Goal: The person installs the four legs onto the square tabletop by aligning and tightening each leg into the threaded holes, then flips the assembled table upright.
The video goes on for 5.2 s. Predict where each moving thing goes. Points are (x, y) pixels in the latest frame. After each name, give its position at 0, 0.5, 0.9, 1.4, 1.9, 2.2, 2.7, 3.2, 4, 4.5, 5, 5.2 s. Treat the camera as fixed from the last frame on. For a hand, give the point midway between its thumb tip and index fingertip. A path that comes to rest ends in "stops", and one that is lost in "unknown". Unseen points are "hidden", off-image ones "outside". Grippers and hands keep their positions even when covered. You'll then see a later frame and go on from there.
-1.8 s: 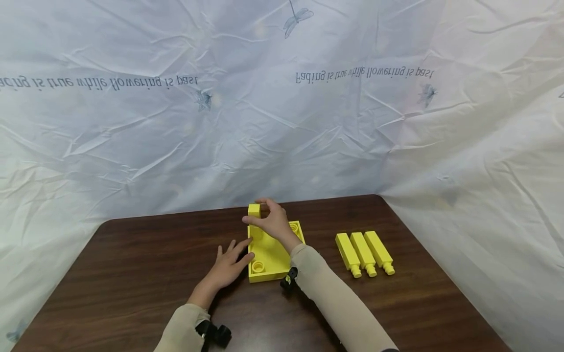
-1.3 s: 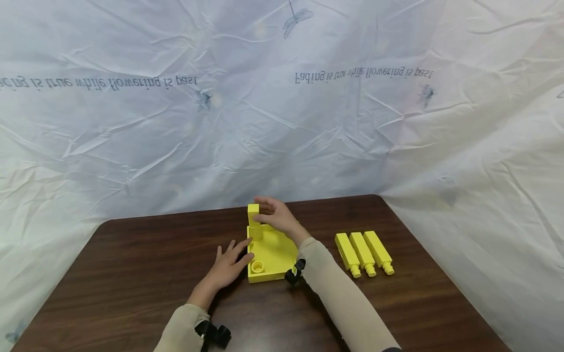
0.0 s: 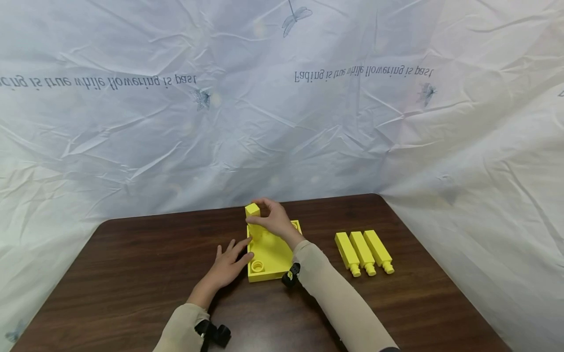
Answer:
right hand: (249, 211) (249, 211) (251, 208) (253, 211) (253, 211) (251, 211) (250, 215) (251, 216) (276, 209) (307, 214) (324, 223) (328, 227)

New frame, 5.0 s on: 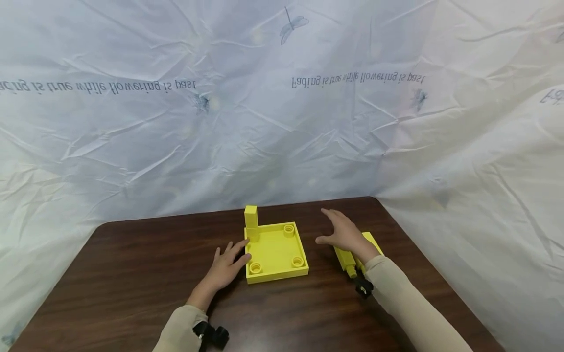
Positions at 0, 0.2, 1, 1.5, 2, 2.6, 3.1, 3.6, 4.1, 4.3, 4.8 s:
yellow square table leg: (345, 258) (345, 258) (343, 257) (341, 257) (340, 252) (335, 244) (327, 237) (312, 231) (299, 230) (292, 230) (275, 234)
right hand: (321, 225) (324, 229) (329, 241) (331, 249) (332, 238) (328, 228) (321, 223) (308, 219) (294, 217) (287, 218) (270, 225)

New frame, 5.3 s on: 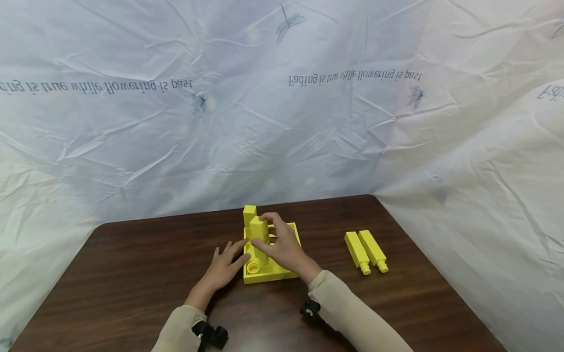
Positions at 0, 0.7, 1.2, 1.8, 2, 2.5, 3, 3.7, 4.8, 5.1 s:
yellow square table leg: (260, 242) (252, 249) stops
right hand: (255, 232) (246, 242) (245, 243) (240, 240) (241, 240) (242, 240) (242, 239) (241, 241) stops

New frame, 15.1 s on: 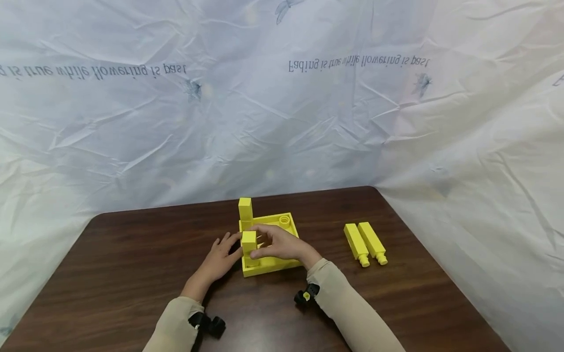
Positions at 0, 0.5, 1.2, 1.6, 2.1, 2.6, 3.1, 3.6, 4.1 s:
yellow square table leg: (357, 243) (357, 243) (357, 243) (360, 245) (360, 244) (350, 245) (347, 243) (330, 222) (308, 202)
right hand: (247, 248) (298, 220) (341, 231) (345, 232) (345, 234) (342, 236) (341, 240) (329, 217) (310, 199)

